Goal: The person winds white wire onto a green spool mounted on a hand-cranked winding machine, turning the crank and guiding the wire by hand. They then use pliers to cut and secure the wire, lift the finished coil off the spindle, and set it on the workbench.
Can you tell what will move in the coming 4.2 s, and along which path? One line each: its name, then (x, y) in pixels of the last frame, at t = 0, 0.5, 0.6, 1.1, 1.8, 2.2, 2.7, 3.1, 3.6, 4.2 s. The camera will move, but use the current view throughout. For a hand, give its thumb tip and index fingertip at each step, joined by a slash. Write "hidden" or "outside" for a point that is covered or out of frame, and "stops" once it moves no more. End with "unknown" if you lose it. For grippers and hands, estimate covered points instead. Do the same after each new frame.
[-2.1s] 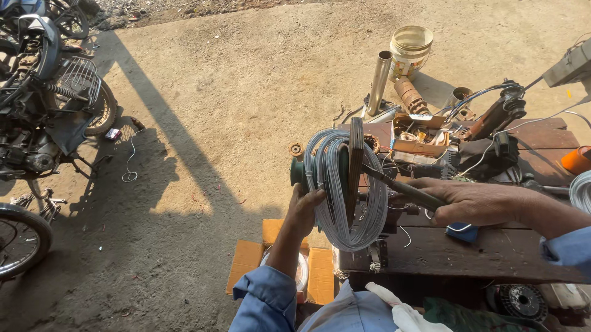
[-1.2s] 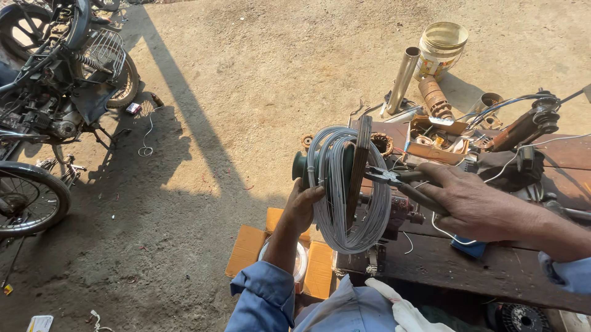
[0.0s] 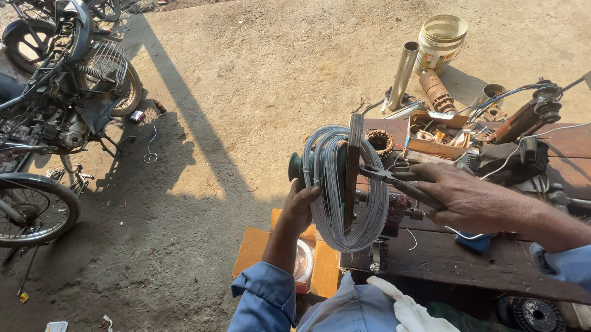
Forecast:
metal pliers: (399, 181) (394, 176) (391, 172) (425, 239) hidden hidden hidden hidden hidden hidden
right hand: (431, 214)/(402, 184) (424, 197)/(408, 177) (422, 184)/(409, 167) (417, 251)/(425, 248) (365, 166)/(368, 173) (367, 174)/(369, 165) (367, 174)/(364, 165) (367, 171)/(364, 169) (370, 159)/(370, 176) (394, 171)/(394, 159)

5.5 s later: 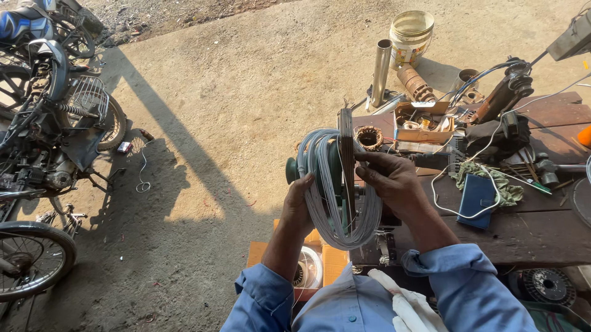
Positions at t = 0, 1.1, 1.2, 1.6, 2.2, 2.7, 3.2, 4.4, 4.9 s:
right hand: (359, 169)/(355, 154) (359, 166)/(356, 154) (360, 167)/(356, 154) (358, 168)/(355, 158) (356, 175)/(352, 163) (358, 168)/(353, 162) (356, 171)/(353, 159) (356, 164)/(353, 164) (354, 162)/(350, 175)

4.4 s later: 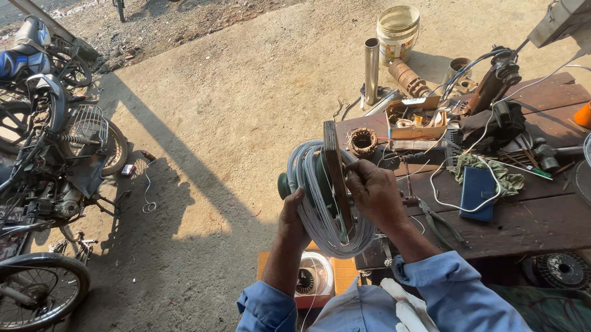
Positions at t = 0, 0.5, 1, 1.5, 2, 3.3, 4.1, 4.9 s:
large white wire coil: (331, 202) (331, 203) (332, 203) (337, 200) (337, 202) (348, 188) (351, 171) (392, 214)
smaller white wire coil: hidden hidden hidden hidden hidden (328, 194) (308, 203) (308, 203)
green stepped spool: (305, 181) (304, 181) (303, 183) (306, 183) (310, 182) (331, 173) (311, 180) (311, 180)
left hand: (298, 190)/(320, 184) (297, 191)/(319, 185) (297, 194)/(318, 189) (305, 194)/(325, 187) (299, 191)/(324, 186) (308, 179)/(334, 187) (324, 145)/(309, 108) (376, 241)/(370, 203)
right hand: (348, 171)/(347, 172) (347, 169)/(345, 183) (439, 222)/(441, 227) (461, 187)/(467, 184) (352, 202)/(364, 164) (339, 225)/(353, 222) (330, 216)/(340, 206) (382, 259)/(375, 239)

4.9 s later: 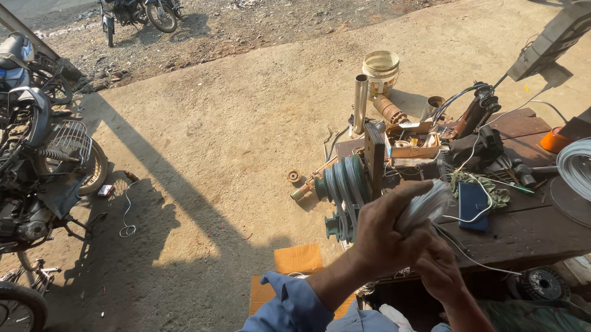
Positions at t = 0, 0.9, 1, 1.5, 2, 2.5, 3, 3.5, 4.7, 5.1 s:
large white wire coil: (425, 207) (409, 258) (407, 257) (407, 252) (403, 256) (407, 263) (412, 260) (414, 259) (424, 258) (426, 255)
smaller white wire coil: (346, 196) (349, 194) (350, 195) (349, 197) (331, 207) (337, 213) (332, 219) (325, 222) (331, 198) (342, 207)
green stepped spool: (343, 182) (345, 178) (346, 181) (344, 183) (322, 194) (327, 199) (321, 203) (321, 208) (343, 172) (335, 179)
left hand: (423, 223)/(422, 187) (336, 203)/(337, 196) (338, 202)/(340, 192) (349, 195)/(355, 188) (323, 208)/(334, 192) (336, 207)/(347, 205) (331, 207)/(340, 203) (341, 216)/(335, 207) (358, 196)/(355, 183) (346, 187)/(352, 183)
right hand: (408, 255)/(400, 238) (362, 199)/(385, 169) (362, 196)/(376, 169) (376, 181)/(376, 171) (374, 184)/(377, 170) (378, 189)/(383, 177) (381, 185)/(382, 169) (381, 189)/(383, 172) (387, 206)/(383, 172) (383, 206)/(377, 173)

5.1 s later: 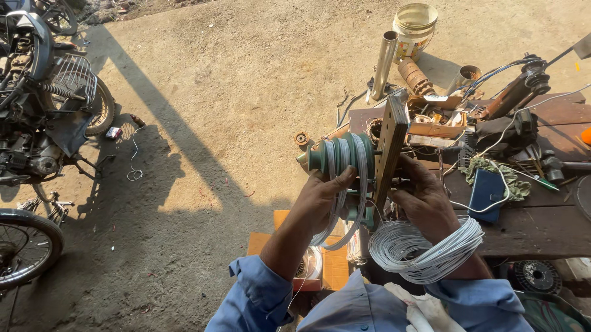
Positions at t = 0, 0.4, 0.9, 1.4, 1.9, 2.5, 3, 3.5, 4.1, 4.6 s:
large white wire coil: (425, 250) (425, 249) (425, 252) (428, 254) (435, 247) (433, 250) (435, 265) (410, 275) (384, 276) (388, 277)
smaller white wire coil: (342, 189) (334, 187) (329, 198) (334, 217) (351, 197) (360, 193) (351, 192) stops
green stepped spool: (339, 158) (347, 156) (347, 167) (338, 175) (342, 156) (355, 156) (352, 158) stops
wooden winder arm with holes: (389, 157) (390, 159) (390, 162) (388, 159) (388, 147) (392, 142) (387, 151) stops
left hand: (350, 168)/(357, 163) (360, 178)/(364, 180) (353, 190)/(356, 189) (338, 185)/(352, 188) (352, 164)/(370, 166) (360, 165)/(377, 171) (369, 181)/(372, 179) (365, 172)/(376, 179) (331, 162)/(365, 161) (357, 182)/(370, 177)
right hand: (388, 192)/(388, 154) (386, 197)/(388, 157) (382, 197)/(385, 159) (389, 197)/(388, 162) (403, 192)/(399, 156) (398, 195)/(401, 152) (399, 203)/(389, 193) (368, 217)/(361, 194) (355, 204)/(354, 189) (352, 205)/(348, 192)

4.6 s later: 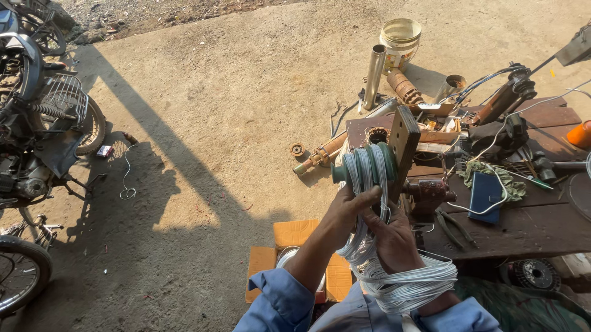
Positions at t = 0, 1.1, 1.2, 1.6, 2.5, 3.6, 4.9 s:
large white wire coil: (407, 282) (457, 301) (463, 305) (414, 300) (395, 287) (383, 276) (383, 298)
smaller white wire coil: (367, 196) (360, 203) (360, 203) (373, 200) (363, 196) (327, 202) (268, 280)
left hand: (371, 189)/(381, 184) (379, 203)/(377, 191) (376, 199)/(373, 186) (356, 177)/(382, 180) (338, 165)/(345, 161) (335, 174)/(309, 148) (302, 239)/(293, 232)
right hand: (366, 212)/(360, 200) (447, 225)/(455, 221) (434, 221)/(444, 214) (364, 219)/(366, 200) (367, 197)/(363, 194) (326, 214)/(323, 228) (338, 229)/(320, 237)

